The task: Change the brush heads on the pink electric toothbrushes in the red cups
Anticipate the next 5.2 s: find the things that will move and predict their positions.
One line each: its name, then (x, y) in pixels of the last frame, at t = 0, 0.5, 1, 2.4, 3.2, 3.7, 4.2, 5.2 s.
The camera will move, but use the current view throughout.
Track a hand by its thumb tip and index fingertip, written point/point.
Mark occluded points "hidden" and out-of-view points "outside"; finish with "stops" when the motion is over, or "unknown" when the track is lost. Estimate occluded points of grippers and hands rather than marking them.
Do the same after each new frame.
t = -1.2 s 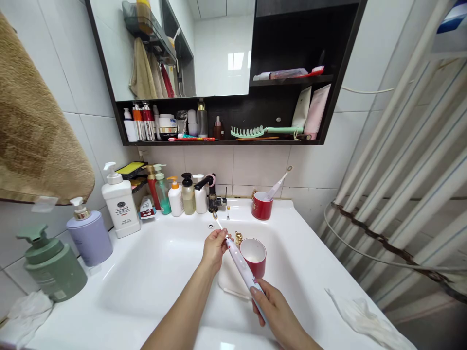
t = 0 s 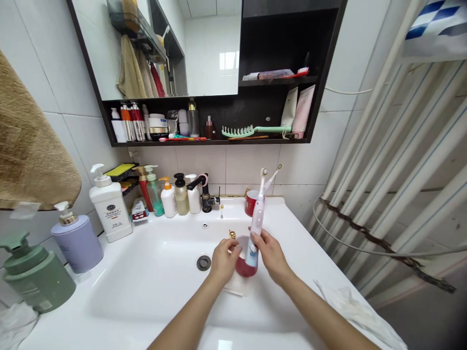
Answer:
pink electric toothbrush with cartoon print: (255, 231) (245, 236) (255, 227) (281, 192) stops
pink and blue electric toothbrush: (269, 184) (269, 184) (269, 184) (254, 222) (259, 269) (238, 275) (227, 261) (223, 262)
red cup with gold handle: (246, 262) (248, 264) (259, 253) (279, 210) stops
red cup with gold handle: (251, 203) (251, 203) (251, 203) (252, 248) (242, 260) (243, 254) stops
white toothbrush head: (263, 181) (247, 199) (257, 194) (286, 170) stops
white toothbrush head: (277, 170) (277, 170) (277, 170) (257, 195) (237, 208) (210, 221) (201, 221) (199, 225)
left hand: (241, 248)/(242, 245) (241, 266)/(244, 259) (256, 255)/(257, 250) (252, 246)/(255, 238) (233, 243)/(237, 241) (217, 233)/(219, 235) (209, 230)/(210, 230) (206, 233)/(206, 233)
right hand: (251, 235)/(248, 236) (243, 235)/(242, 235) (256, 226)/(253, 227) (254, 217)/(255, 213) (246, 237)/(242, 241) (236, 271)/(231, 276) (231, 275)/(226, 267) (228, 275)/(225, 279)

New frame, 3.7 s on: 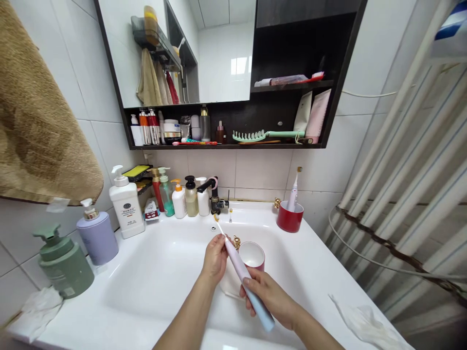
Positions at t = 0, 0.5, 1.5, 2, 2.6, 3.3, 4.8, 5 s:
pink and blue electric toothbrush: (247, 280) (235, 265) (232, 267) (232, 267) (235, 267) (239, 273) (253, 243) (245, 252)
white toothbrush head: (219, 224) (210, 223) (207, 227) (206, 229) (206, 228) (206, 228) (236, 215) (236, 215)
toothbrush head with yellow bristles: (231, 215) (231, 215) (231, 215) (231, 215) (231, 215) (231, 215) hidden (219, 216)
left hand: (226, 236)/(227, 239) (218, 233)/(218, 233) (214, 236)/(214, 236) stops
right hand: (244, 276)/(239, 281) (239, 280)/(234, 271) (236, 280)/(232, 283) (239, 283)/(236, 283) (239, 281)/(236, 287) (242, 280)/(239, 289) (253, 261)/(246, 257) (249, 269)/(243, 268)

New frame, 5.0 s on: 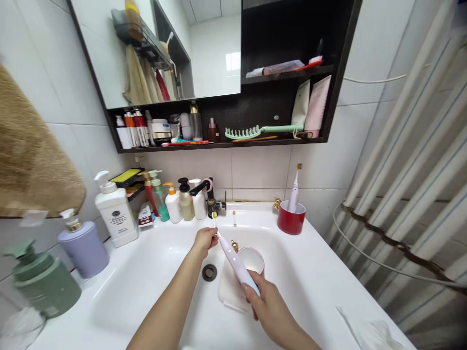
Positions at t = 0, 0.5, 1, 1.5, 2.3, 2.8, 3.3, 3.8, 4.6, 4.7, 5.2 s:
pink and blue electric toothbrush: (238, 265) (224, 286) (226, 283) (228, 283) (230, 295) (250, 237) (250, 231) (260, 195) (255, 194) stops
red cup with gold handle: (252, 264) (252, 264) (252, 264) (252, 264) (252, 264) (252, 264) (253, 255) (258, 217) stops
toothbrush head with yellow bristles: (215, 220) (197, 235) (197, 232) (198, 231) (203, 229) (261, 183) (247, 196) (261, 171) (254, 172) stops
left hand: (217, 230)/(215, 231) (202, 239)/(203, 241) (203, 238)/(204, 241) (207, 239)/(207, 241) (214, 238)/(214, 241) (240, 270)/(240, 260) (248, 261)/(250, 258) (257, 219)/(256, 215) (246, 207)/(234, 188) (255, 204)/(231, 174) (232, 198)/(252, 220)
right hand: (243, 283)/(238, 280) (229, 299)/(225, 296) (230, 298)/(226, 294) (231, 296)/(227, 291) (231, 290)/(230, 305) (246, 237)/(245, 238) (248, 234)/(248, 234) (257, 198)/(258, 198) (267, 203)/(273, 187) (268, 202)/(285, 173) (291, 206)/(278, 224)

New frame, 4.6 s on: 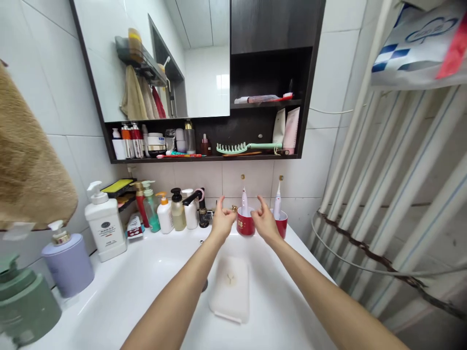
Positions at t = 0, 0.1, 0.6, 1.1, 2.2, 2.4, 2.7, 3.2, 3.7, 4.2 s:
pink electric toothbrush with cartoon print: (277, 206) (277, 206) (277, 206) (277, 206) (244, 246) (238, 259) (238, 257) (218, 265) (217, 279) (213, 282)
red cup with gold handle: (280, 225) (280, 225) (280, 225) (275, 228) (244, 279) (238, 290) (235, 290) (241, 275) stops
white toothbrush head: (280, 184) (280, 184) (280, 184) (280, 184) (245, 213) (237, 221) (237, 222) (186, 221) (192, 238) (188, 241)
left hand: (236, 214)/(225, 197) (243, 211)/(222, 185) (224, 207)/(241, 225) (231, 254)/(230, 263) (244, 248)/(238, 234) (238, 254)/(236, 243) (239, 259)/(239, 254) (206, 248)/(204, 247) (199, 250)/(202, 250) (197, 251)/(199, 252)
right hand: (254, 211)/(259, 196) (254, 209)/(267, 185) (271, 212)/(262, 227) (267, 215)/(266, 221) (248, 282)/(246, 278) (243, 291)/(240, 289) (242, 292)/(239, 291) (240, 276)/(235, 260) (219, 299)/(218, 296) (217, 300)/(219, 309)

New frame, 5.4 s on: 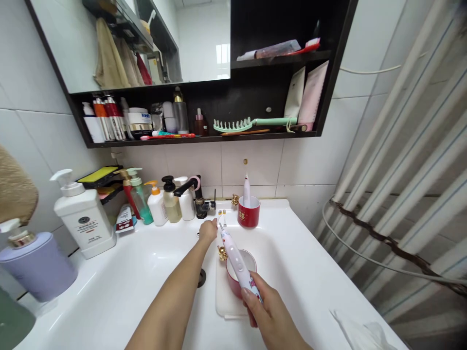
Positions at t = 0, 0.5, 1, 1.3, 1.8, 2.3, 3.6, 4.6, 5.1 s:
pink electric toothbrush with cartoon print: (240, 267) (249, 258) (239, 270) (225, 286) (226, 296) (226, 288) (234, 312) (255, 236) (286, 204)
red cup with gold handle: (241, 274) (241, 274) (241, 274) (241, 274) (241, 274) (241, 274) (241, 274) (253, 276) (287, 232)
white toothbrush head: (224, 217) (222, 218) (220, 219) (193, 233) (191, 234) (195, 233) (203, 233) (257, 200) (282, 173)
left hand: (218, 220)/(218, 230) (230, 223)/(227, 222) (221, 229)/(220, 230) (199, 236)/(196, 243) (202, 239)/(198, 247) (206, 240)/(205, 248) (214, 242)/(215, 252) (247, 285)/(250, 278) (285, 236)/(287, 231)
right hand: (242, 288)/(237, 284) (251, 280)/(243, 270) (245, 289)/(240, 289) (229, 308)/(231, 317) (228, 307)/(232, 324) (228, 307)/(233, 320) (231, 303)/(229, 320) (252, 247)/(252, 247) (283, 206)/(281, 212)

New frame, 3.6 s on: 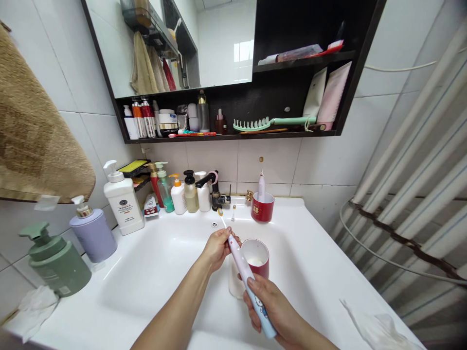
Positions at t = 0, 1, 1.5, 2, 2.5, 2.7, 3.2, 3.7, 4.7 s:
pink electric toothbrush with cartoon print: (250, 283) (269, 227) (300, 201) (298, 195) (296, 191) stops
pink and blue electric toothbrush: (261, 189) (261, 189) (261, 189) (261, 189) (260, 213) (256, 234) (274, 252) (241, 269) (238, 261)
red cup with gold handle: (255, 259) (265, 261) (300, 226) (296, 218) (294, 211) stops
red cup with gold handle: (262, 207) (262, 207) (262, 207) (259, 205) (263, 233) (261, 264) (257, 265) (258, 257) (258, 257)
white toothbrush head: (223, 219) (272, 194) (297, 171) (298, 169) stops
toothbrush head with yellow bristles: (261, 166) (261, 166) (261, 166) (261, 166) (259, 181) (254, 201) (267, 181) (210, 218) (220, 217)
left hand: (232, 227)/(233, 236) (259, 268)/(263, 262) (298, 229)/(300, 225) (284, 208)/(287, 200) (260, 238)/(264, 233) (255, 266)/(261, 260) (245, 255)/(245, 245) (222, 229)/(226, 233) (225, 227)/(229, 237)
right hand: (248, 275)/(245, 289) (266, 235)/(265, 236) (297, 202)/(295, 208) unknown

